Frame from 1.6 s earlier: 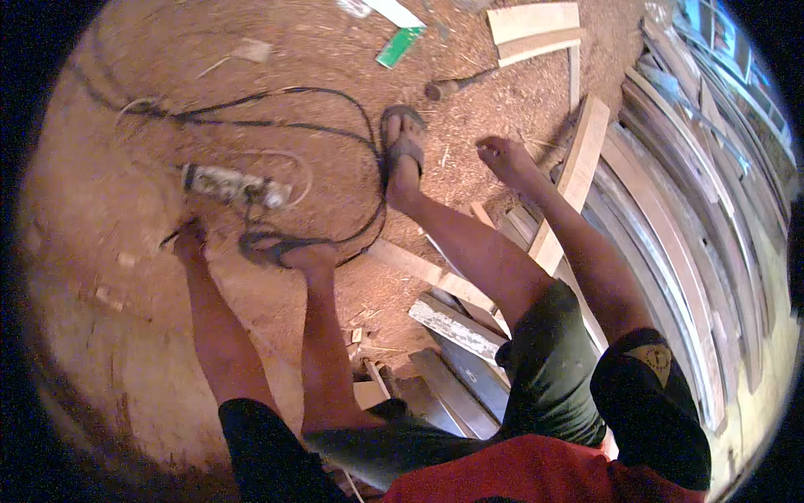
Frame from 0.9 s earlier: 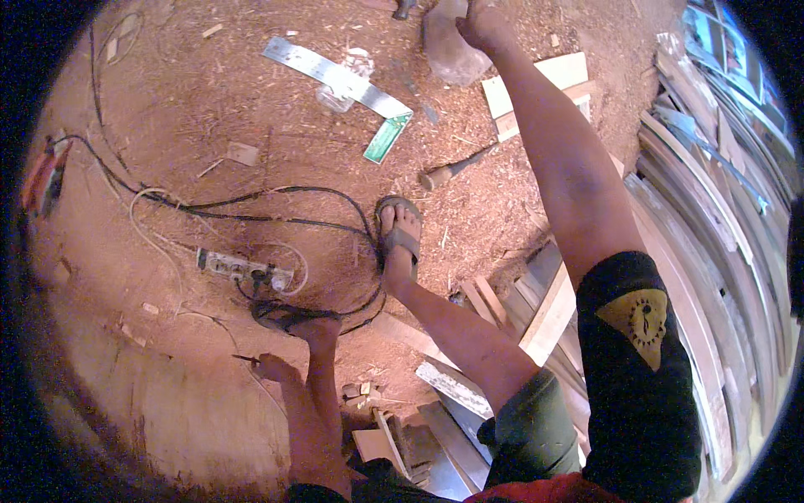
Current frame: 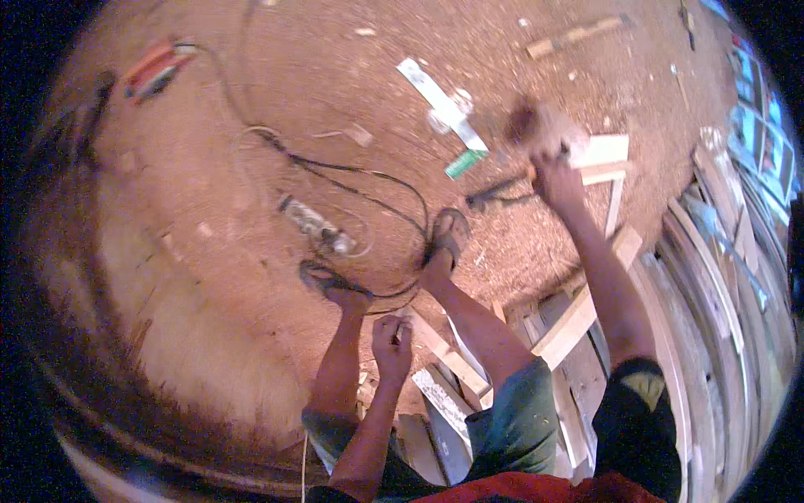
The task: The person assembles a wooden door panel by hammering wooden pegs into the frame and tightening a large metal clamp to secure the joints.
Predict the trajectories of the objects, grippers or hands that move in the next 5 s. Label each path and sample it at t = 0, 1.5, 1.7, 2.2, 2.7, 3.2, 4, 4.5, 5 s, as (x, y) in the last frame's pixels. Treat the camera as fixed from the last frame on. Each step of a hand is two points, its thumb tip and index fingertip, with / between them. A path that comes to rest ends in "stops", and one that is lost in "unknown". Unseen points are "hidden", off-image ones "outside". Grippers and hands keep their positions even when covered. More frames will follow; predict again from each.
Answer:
claw hammer with orange and black handle: (515, 181) outside outside hidden hidden hidden hidden hidden hidden
clear plastic bag of pegs: (543, 130) (93, 461) stops
thin dark pencil: (400, 331) outside outside hidden hidden hidden hidden hidden hidden
left hand: (406, 327)/(407, 318) outside outside unknown

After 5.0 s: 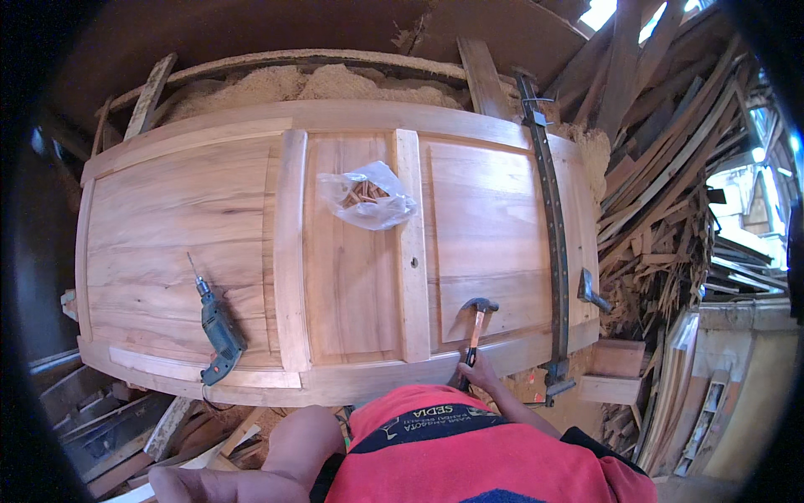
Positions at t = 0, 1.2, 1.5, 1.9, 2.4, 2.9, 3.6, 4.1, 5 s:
claw hammer with orange and black handle: (475, 337) (473, 340) (472, 337) (472, 337) (471, 337) (473, 335) (469, 331) (469, 331) (471, 321)
handful of wooden pegs: hidden hidden hidden hidden hidden (360, 230) (357, 319) (352, 306) (379, 338)
right hand: (461, 364)/(467, 363) (461, 366)/(466, 365) (461, 364)/(465, 363) (458, 365)/(464, 364) (460, 363)/(466, 365) (459, 363)/(465, 361) (456, 358)/(463, 359) (455, 355)/(463, 358) (463, 346)/(466, 347)

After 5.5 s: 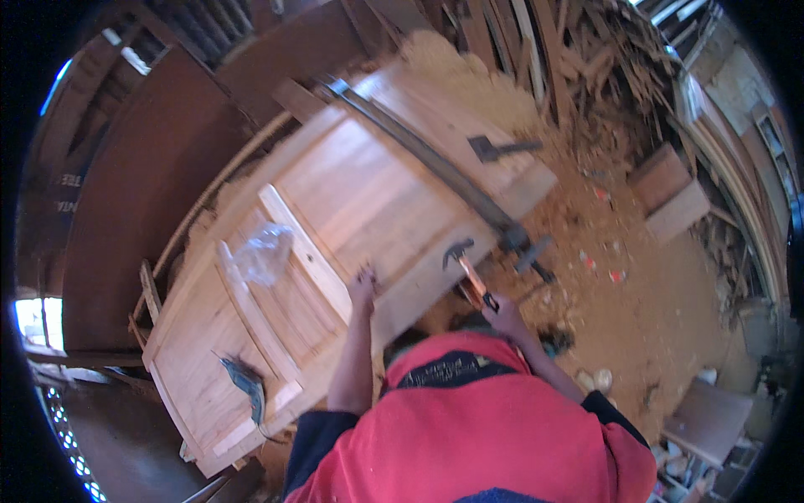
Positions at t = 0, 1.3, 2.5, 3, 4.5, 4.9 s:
claw hammer with orange and black handle: (475, 278) (507, 242) (565, 224) (542, 210) (534, 214) (535, 212)
handful of wooden pegs: (367, 268) (382, 232) stops
left hand: (369, 267)/(372, 272) (370, 258)/(367, 263) (495, 203)/(494, 196) (498, 200)/(500, 194) stops
right hand: (484, 311)/(492, 309) (516, 270)/(519, 269) (565, 252)/(566, 249) (552, 237)/(553, 236) (541, 238)/(544, 236) (540, 238)/(543, 238)

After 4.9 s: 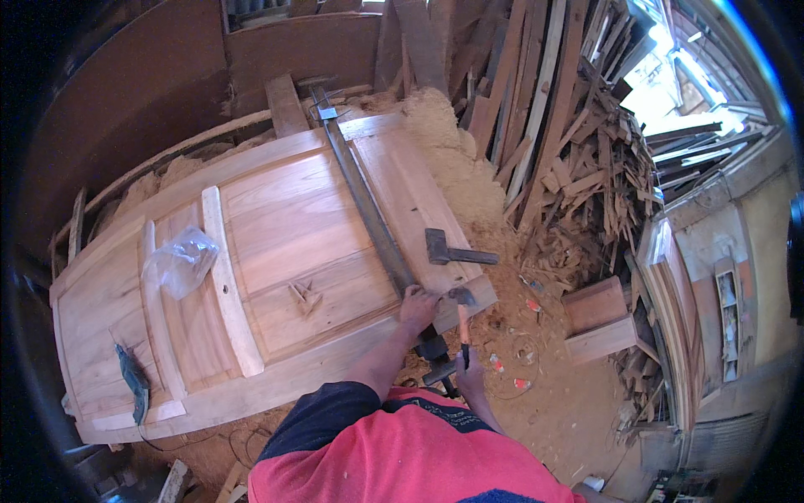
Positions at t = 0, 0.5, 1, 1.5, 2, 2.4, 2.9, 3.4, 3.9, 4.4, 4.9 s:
claw hammer with orange and black handle: (464, 328) (454, 328) (451, 328) (457, 326) (458, 326) (460, 327) (464, 323) (464, 322) (461, 330) (502, 334) (499, 347)
left hand: (436, 305)/(437, 299) (435, 304)/(434, 301) (434, 306)/(435, 299) (435, 304)/(436, 298) (435, 305)/(434, 301) (433, 307)/(432, 303) (424, 308)/(428, 299) (406, 296)/(409, 280) (361, 314)/(360, 305) (292, 289)/(287, 291) (299, 281)/(292, 287)
right hand: (459, 355)/(462, 354) (453, 354)/(456, 354) (450, 354)/(455, 353) (454, 359)/(456, 353) (452, 360)/(455, 355) (455, 359)/(457, 362) (459, 360)/(458, 359) (451, 360)/(453, 361) (454, 363)/(454, 366) (482, 366)/(475, 370) (482, 377)/(474, 382)

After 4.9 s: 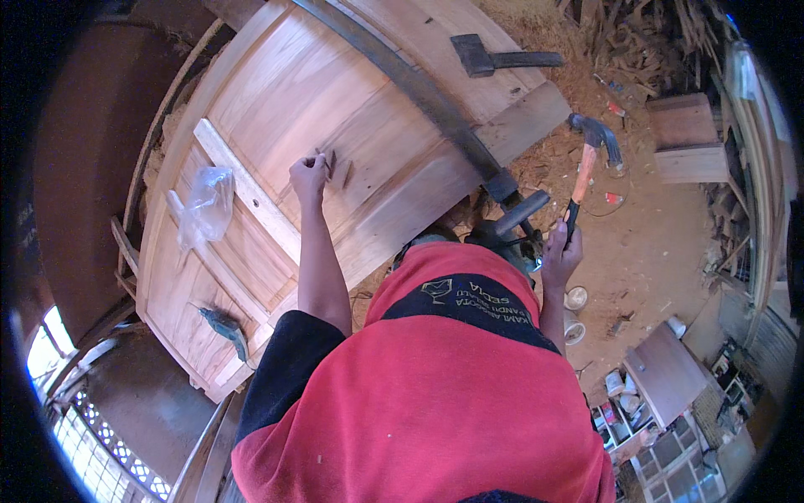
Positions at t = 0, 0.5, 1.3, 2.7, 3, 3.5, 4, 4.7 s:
claw hammer with orange and black handle: (582, 182) (597, 155) (581, 137) (563, 118) (600, 135) (556, 124) (564, 113) (611, 152)
wooden peg: (319, 158) (545, 91) (551, 96) (557, 95) (557, 95) (557, 95) (557, 95) hidden
left hand: (324, 153)/(320, 162) (505, 94)/(497, 87) (514, 104)/(508, 91) (486, 153)/(469, 123) (484, 153)/(467, 123) (484, 152)/(468, 122) (483, 151)/(467, 121) (437, 185)/(407, 168)
right hand: (563, 224)/(555, 229) (592, 193)/(585, 197) (592, 180)/(589, 180) (577, 160)/(580, 159) (590, 163)/(593, 159) (574, 157)/(579, 156) (577, 157)/(581, 154) (582, 172)/(580, 164)

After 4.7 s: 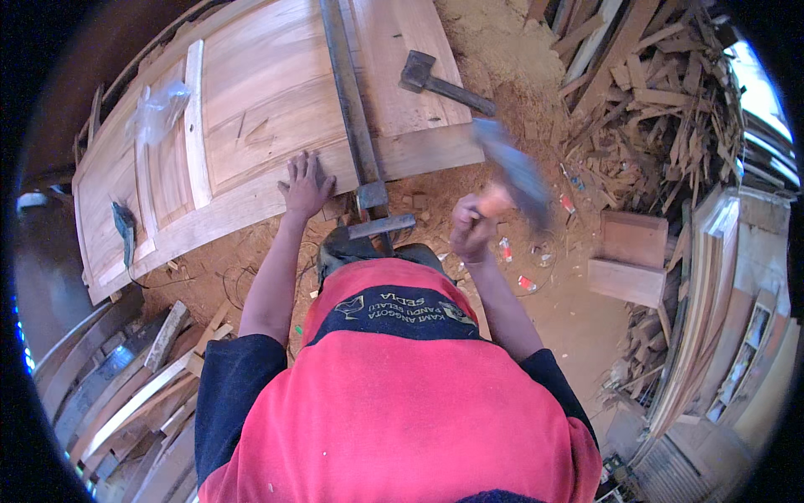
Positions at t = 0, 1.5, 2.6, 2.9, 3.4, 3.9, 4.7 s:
claw hammer with orange and black handle: (495, 199) (441, 152) (447, 184) (415, 173) (395, 139) (384, 76) (380, 3)
wooden peg: hidden hidden (248, 124) (254, 116) outside outside outside
left hand: (330, 179)/(313, 153) (332, 179)/(314, 152) (243, 130)/(245, 123) (260, 125)/(257, 121) outside outside outside
right hand: (451, 206)/(457, 200) (446, 196)/(456, 196) (425, 225)/(420, 238) (390, 211)/(387, 223) (370, 173)/(371, 187) (369, 99)/(372, 111) (370, 27)/(373, 38)

